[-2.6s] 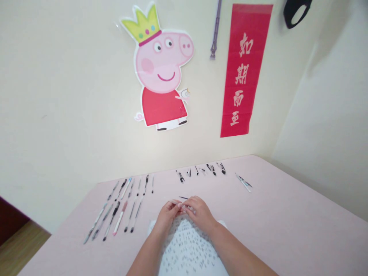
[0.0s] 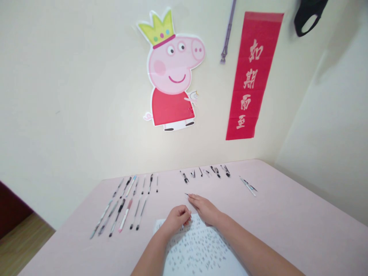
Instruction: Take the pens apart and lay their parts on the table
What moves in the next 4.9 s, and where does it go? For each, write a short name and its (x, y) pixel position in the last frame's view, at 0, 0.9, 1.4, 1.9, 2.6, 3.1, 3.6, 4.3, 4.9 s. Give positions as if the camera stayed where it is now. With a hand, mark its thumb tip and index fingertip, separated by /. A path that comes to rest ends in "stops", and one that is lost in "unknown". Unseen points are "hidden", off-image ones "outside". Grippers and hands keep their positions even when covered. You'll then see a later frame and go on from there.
black ink refill: (189, 195) (234, 184) (239, 183) (239, 182) (244, 186) stops
left hand: (193, 211)/(188, 219) (193, 211)/(189, 219) (193, 211)/(189, 219) (193, 212)/(189, 219) (194, 212)/(189, 220) (194, 213)/(191, 219) (193, 213)/(190, 218) (153, 201)/(153, 196) (148, 205)/(150, 200)
right hand: (193, 205)/(187, 199) (240, 195)/(232, 185) (243, 192)/(237, 184) (244, 192)/(237, 184) (198, 212)/(194, 214) (194, 216)/(188, 217) (193, 215)/(188, 217) (194, 215)/(188, 214) (195, 216)/(188, 214)

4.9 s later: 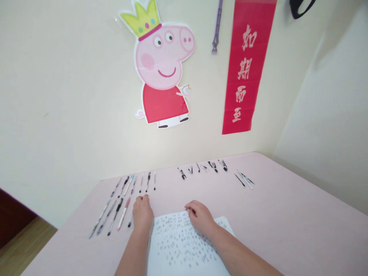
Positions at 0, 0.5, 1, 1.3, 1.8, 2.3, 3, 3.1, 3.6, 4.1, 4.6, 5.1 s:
clear pen with black end: hidden (155, 194) (181, 204) (181, 206) (180, 207) (180, 207) (180, 207) (180, 207) (180, 208) (180, 208) (179, 208) (181, 204)
left hand: (145, 204)/(147, 198) (151, 199)/(155, 188) (180, 206)/(187, 200) (185, 207)/(188, 207) (184, 207)/(186, 210) (185, 208)/(186, 211) (185, 208)/(187, 211) (185, 208)/(187, 211) (185, 207)/(186, 210) (185, 208)/(187, 211) (185, 207)/(188, 208) (184, 207)/(185, 201)
right hand: (191, 211)/(184, 210) (191, 211)/(184, 210) (192, 200)/(190, 197) (191, 204)/(190, 202) (190, 205)/(188, 204) (190, 205)/(188, 206) (190, 206)/(188, 206) (190, 205)/(189, 206) (190, 205)/(189, 206) (190, 206)/(189, 207) (190, 205)/(190, 206) (194, 202)/(192, 202)

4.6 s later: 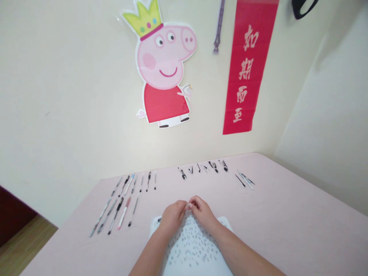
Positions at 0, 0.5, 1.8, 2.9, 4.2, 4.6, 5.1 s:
clear pen with black end: (180, 208) (182, 204) (173, 198) stops
left hand: (186, 207)/(188, 208) (185, 207)/(185, 200) (168, 191)/(170, 193) (177, 197)/(177, 195) stops
right hand: (190, 205)/(190, 206) (194, 202)/(193, 202) (194, 198)/(192, 203) (191, 201)/(191, 207) (191, 203)/(192, 207) (192, 200)/(191, 205) (191, 204)/(191, 204)

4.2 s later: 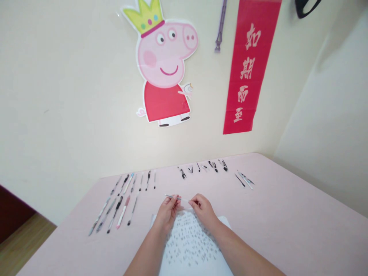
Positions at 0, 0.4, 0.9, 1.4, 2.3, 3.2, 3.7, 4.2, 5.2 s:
clear pen with black end: (175, 198) (175, 198) (175, 198) (175, 198) (175, 198) (176, 198) (173, 197) (175, 198) (162, 203)
left hand: (177, 197)/(177, 197) (176, 197)/(176, 196) (176, 197)/(176, 197) (176, 197)/(176, 197) (176, 196)/(175, 196) (174, 196)/(174, 196) (172, 196)/(172, 195) (174, 195)/(174, 195) (161, 196)/(162, 196)
right hand: (191, 202)/(191, 206) (192, 199)/(191, 205) (191, 203)/(191, 203) (191, 202)/(191, 205) (191, 203)/(190, 203) (192, 203)/(191, 202) (196, 204)/(194, 203) (193, 204)/(190, 199) (205, 192)/(203, 193)

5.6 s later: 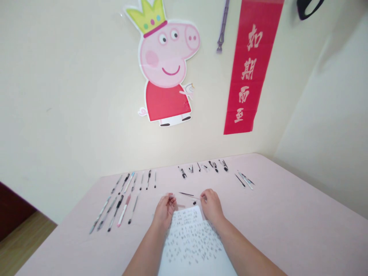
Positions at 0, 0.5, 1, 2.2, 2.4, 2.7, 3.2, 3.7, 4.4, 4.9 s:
black ink refill: (189, 195) (186, 195) (186, 195) (183, 194) (182, 194) (184, 192) (216, 181) (227, 178) stops
left hand: (169, 195)/(170, 195) (181, 198)/(182, 196) (192, 208)/(190, 214) (191, 211)/(188, 219) stops
right hand: (204, 199)/(201, 199) (190, 204)/(188, 201) (196, 205)/(193, 206) (190, 205)/(184, 196) (190, 205)/(182, 196) (191, 204)/(183, 196) (220, 193)/(214, 183) (230, 188)/(224, 178) (229, 185)/(225, 177) (227, 183)/(224, 177)

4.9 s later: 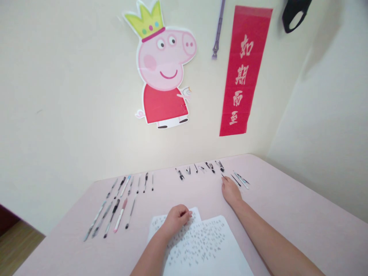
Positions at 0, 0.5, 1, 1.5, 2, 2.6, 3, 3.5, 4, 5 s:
clear pen with black end: (153, 182) (153, 182) (153, 182) (153, 182) (152, 181) (155, 185) (172, 185) (183, 196) (177, 202) (176, 205)
left hand: (191, 212)/(188, 221) (191, 212)/(188, 220) (189, 213)/(186, 222) (182, 206)/(184, 209) (162, 188)/(157, 184) (155, 192)/(157, 192) (165, 195)/(168, 189) (175, 205)/(181, 198) (181, 205)/(183, 203) (182, 205)/(183, 207)
right hand: (224, 183)/(221, 177) (202, 197)/(199, 199) (190, 204)/(189, 207) (190, 203)/(186, 204) (191, 202)/(187, 201) (191, 202)/(186, 201) (191, 198)/(188, 195) (191, 194)/(189, 194) (186, 201)/(182, 201) (188, 203)/(186, 203)

